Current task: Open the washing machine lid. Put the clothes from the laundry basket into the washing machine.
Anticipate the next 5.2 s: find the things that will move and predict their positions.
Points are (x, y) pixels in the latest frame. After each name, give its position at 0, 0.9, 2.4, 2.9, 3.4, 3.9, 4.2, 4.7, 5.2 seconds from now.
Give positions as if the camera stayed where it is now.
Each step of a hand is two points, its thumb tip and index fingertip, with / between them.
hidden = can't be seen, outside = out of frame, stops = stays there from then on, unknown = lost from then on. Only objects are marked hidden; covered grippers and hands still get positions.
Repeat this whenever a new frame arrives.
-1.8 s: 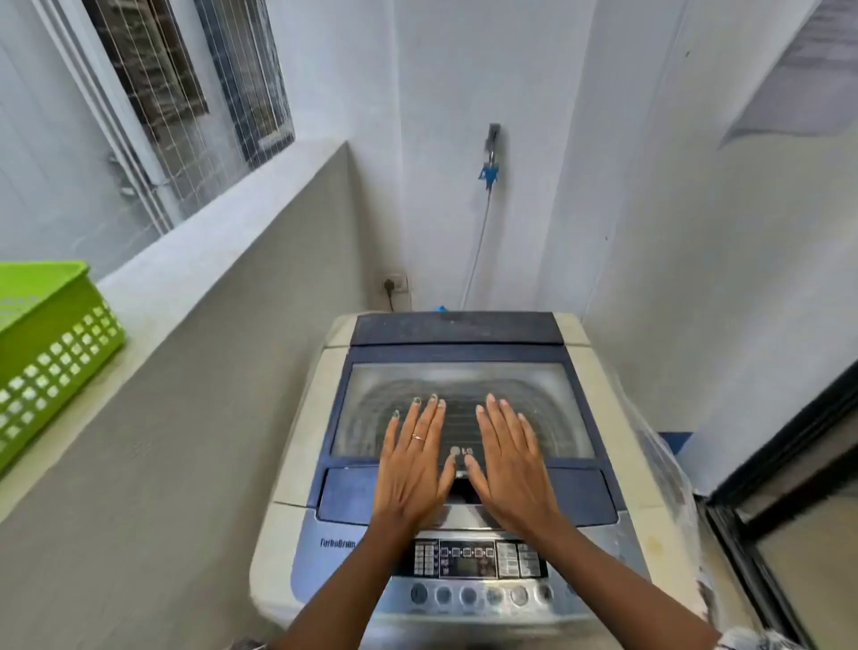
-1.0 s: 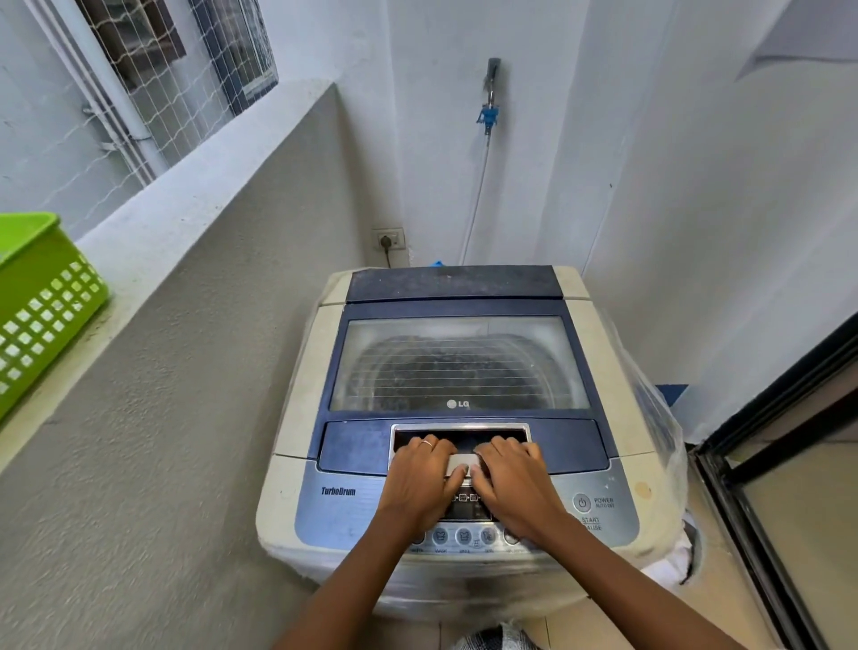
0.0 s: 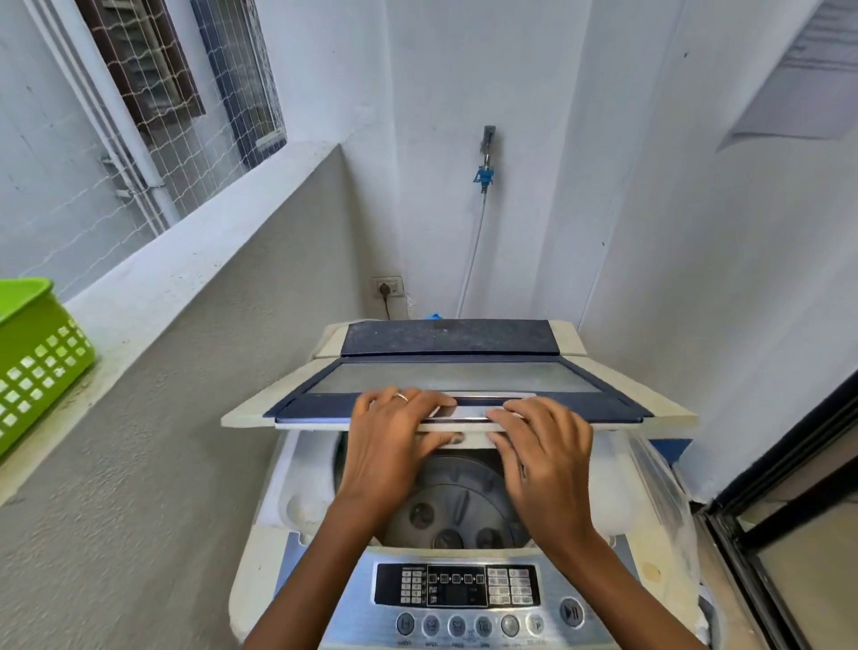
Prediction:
washing machine lid: (456, 389) (452, 297) (452, 283) stops
left hand: (459, 430)/(454, 398) (438, 232)/(430, 218) (437, 218)/(417, 184) (436, 308)/(425, 279) (443, 470)/(427, 443) (457, 493)/(449, 461) (490, 496)/(484, 464) (620, 440)/(605, 413) (773, 507)/(741, 486)
right hand: (498, 429)/(495, 407) (490, 280)/(492, 223) (473, 256)/(495, 189) (481, 320)/(493, 264) (502, 460)/(501, 418) (518, 485)/(516, 454) (538, 477)/(540, 447) (636, 458)/(635, 432) (762, 522)/(756, 506)

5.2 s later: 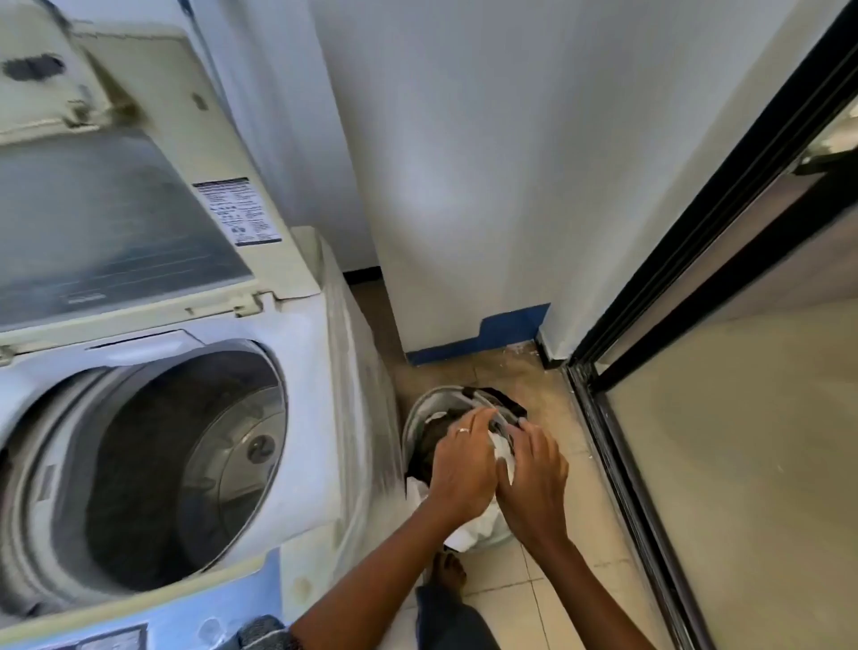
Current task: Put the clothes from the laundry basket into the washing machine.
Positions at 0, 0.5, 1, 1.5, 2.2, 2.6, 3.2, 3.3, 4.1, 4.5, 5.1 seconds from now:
white long-sleeved shirt: (476, 516) (476, 516) (466, 505) (480, 498) (474, 350) (346, 281) (2, 231) outside (141, 418) (205, 379) (183, 366)
left hand: (504, 440)/(494, 408) (473, 479)/(458, 462) (458, 482)/(454, 473) (500, 493)/(468, 440) (445, 342)/(444, 330) (171, 265)/(219, 250) outside outside outside outside outside
right hand: (497, 454)/(506, 428) (494, 487)/(499, 478) (482, 495)/(490, 475) (496, 465)/(486, 456) (479, 438)/(489, 378) (399, 323)/(391, 316) outside outside outside outside (65, 383)/(90, 311)

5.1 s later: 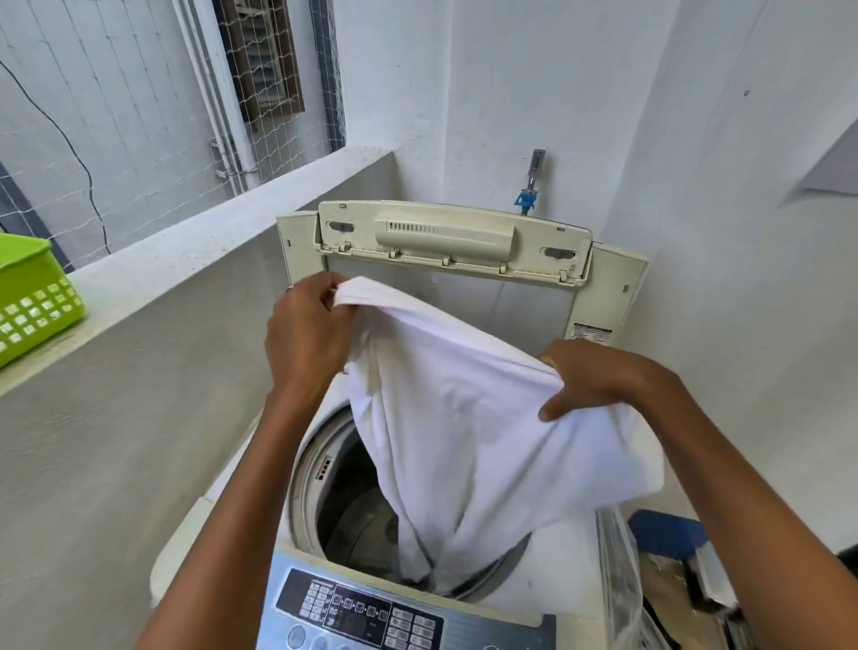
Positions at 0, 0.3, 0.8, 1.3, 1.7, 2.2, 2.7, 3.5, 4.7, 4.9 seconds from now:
white long-sleeved shirt: (469, 429) (438, 407) (425, 409) (443, 546) stops
dark grey-green T-shirt: outside outside outside outside outside outside outside (610, 637) outside outside
left hand: (341, 292)/(354, 279) (301, 291)/(311, 288) (384, 328)/(399, 303) (433, 512)/(436, 467) (562, 508)/(568, 485) outside/(750, 633) outside outside outside (605, 631)/(635, 602)
right hand: (535, 413)/(545, 378) (572, 310)/(573, 330) (431, 314)/(427, 305) (459, 492)/(467, 460) (566, 481)/(548, 469) (749, 641)/(732, 625) outside outside outside outside

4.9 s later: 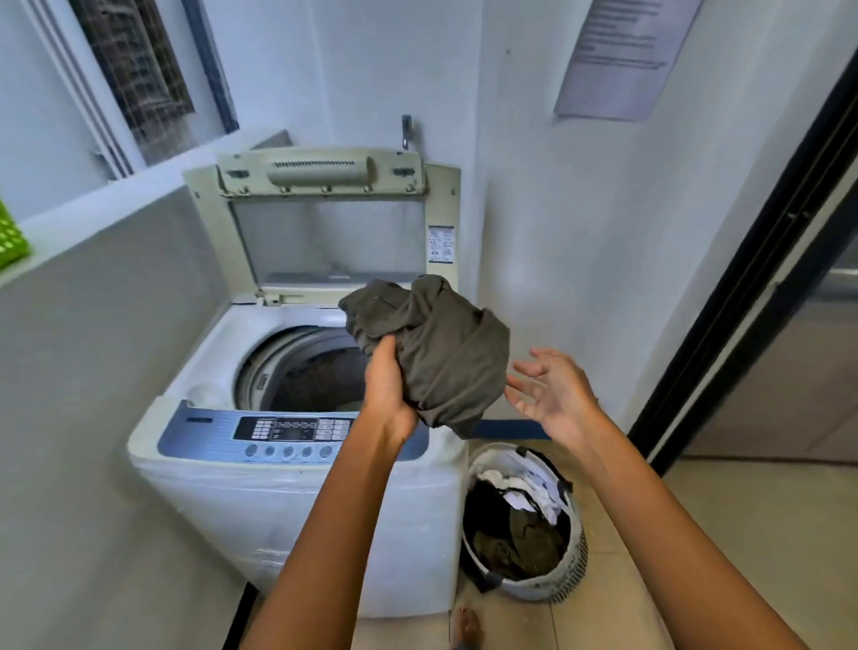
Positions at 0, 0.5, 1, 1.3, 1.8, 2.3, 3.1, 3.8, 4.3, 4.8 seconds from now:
dark grey-green T-shirt: (436, 348) (361, 328) (353, 334) (337, 326) (340, 291) (349, 317) (364, 286) (349, 318) (315, 285) (326, 424)
left hand: (407, 325)/(433, 325) (330, 278)/(344, 268) (340, 300)/(315, 269) (278, 250)/(289, 251) (261, 151)/(272, 144) (292, 189)/(280, 169) (227, 145)/(240, 146) (252, 252)/(228, 255) (247, 127)/(250, 135) (268, 308)/(263, 303)
right hand: (523, 369)/(522, 350) (373, 278)/(351, 283) (352, 253)/(340, 249) (356, 237)/(345, 229) (345, 219)/(364, 193) (363, 168)/(356, 173) (354, 146)/(374, 166) (406, 154)/(394, 149) (318, 138)/(299, 144) (319, 317)/(307, 292)

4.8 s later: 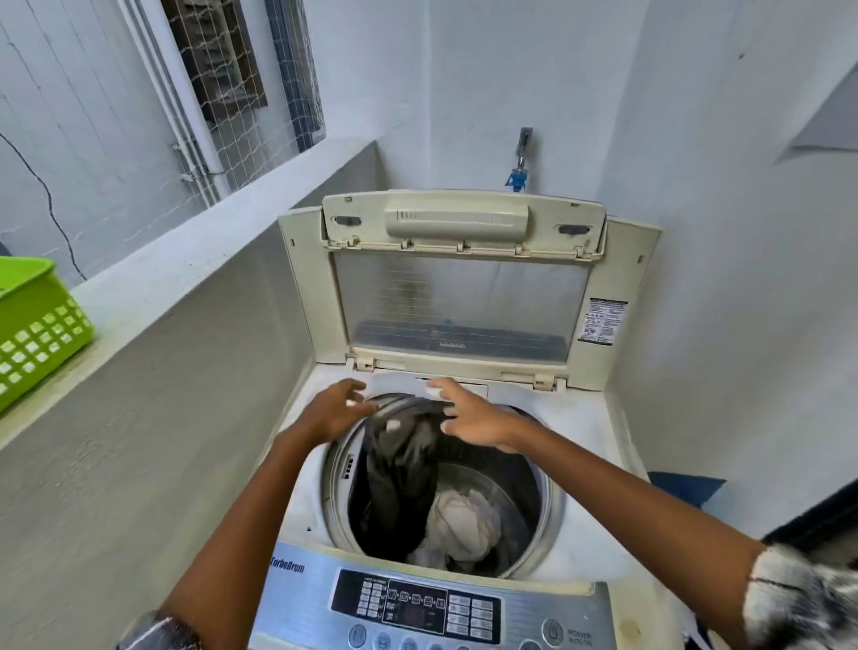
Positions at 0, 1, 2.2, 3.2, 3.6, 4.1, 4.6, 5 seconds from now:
brown patterned shorts: hidden (751, 614) outside (744, 544) (623, 436) (510, 391) (503, 393) (510, 375)
left hand: (377, 406)/(365, 391) (772, 556)/(778, 554) (645, 619)/(637, 616) (743, 479)/(728, 469) (598, 390)/(611, 383) (465, 364)/(464, 341) (406, 437)/(405, 385) (458, 437)/(466, 411)
right hand: (444, 426)/(425, 384) (767, 546)/(748, 536) outside (855, 475)/(828, 470) (700, 382)/(687, 364) (614, 274)/(617, 278) (539, 207)/(546, 192) (537, 206)/(526, 186)

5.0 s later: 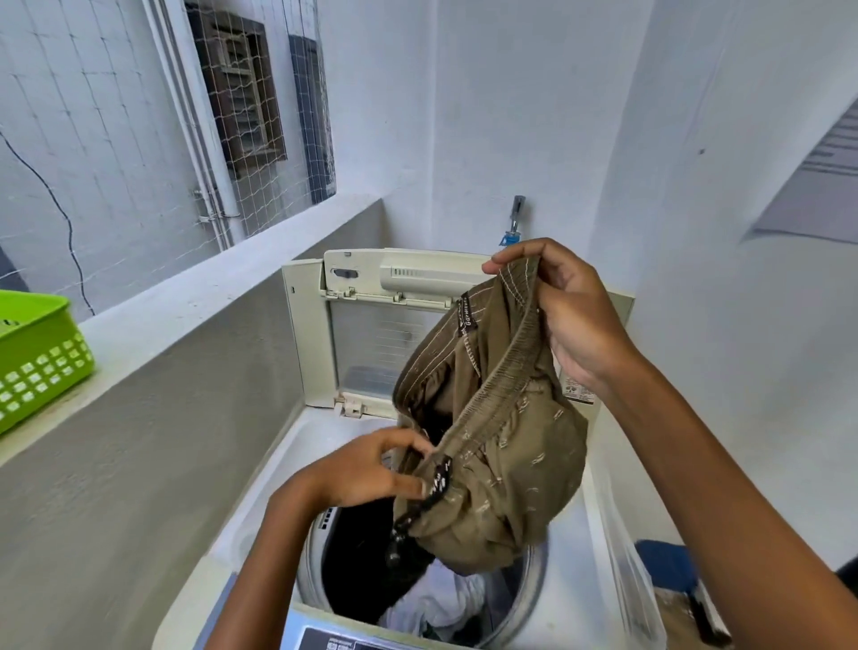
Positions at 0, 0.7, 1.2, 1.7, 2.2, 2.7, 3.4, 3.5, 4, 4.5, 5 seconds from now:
brown patterned shorts: (489, 429) (430, 441) (426, 460) (395, 499) (412, 555) (412, 555) (412, 555) (412, 555) hidden hidden hidden
left hand: (431, 489)/(441, 463) (306, 310)/(299, 315) (364, 359)/(353, 359) (387, 405)/(381, 400) (401, 520)/(408, 496) (602, 554)/(609, 542) outside outside outside outside (665, 645)/outside
right hand: (508, 277)/(497, 260) (546, 337)/(555, 347) (494, 372)/(496, 355) (397, 432)/(397, 406) (444, 545)/(436, 515) (622, 534)/(610, 521) outside outside outside outside outside

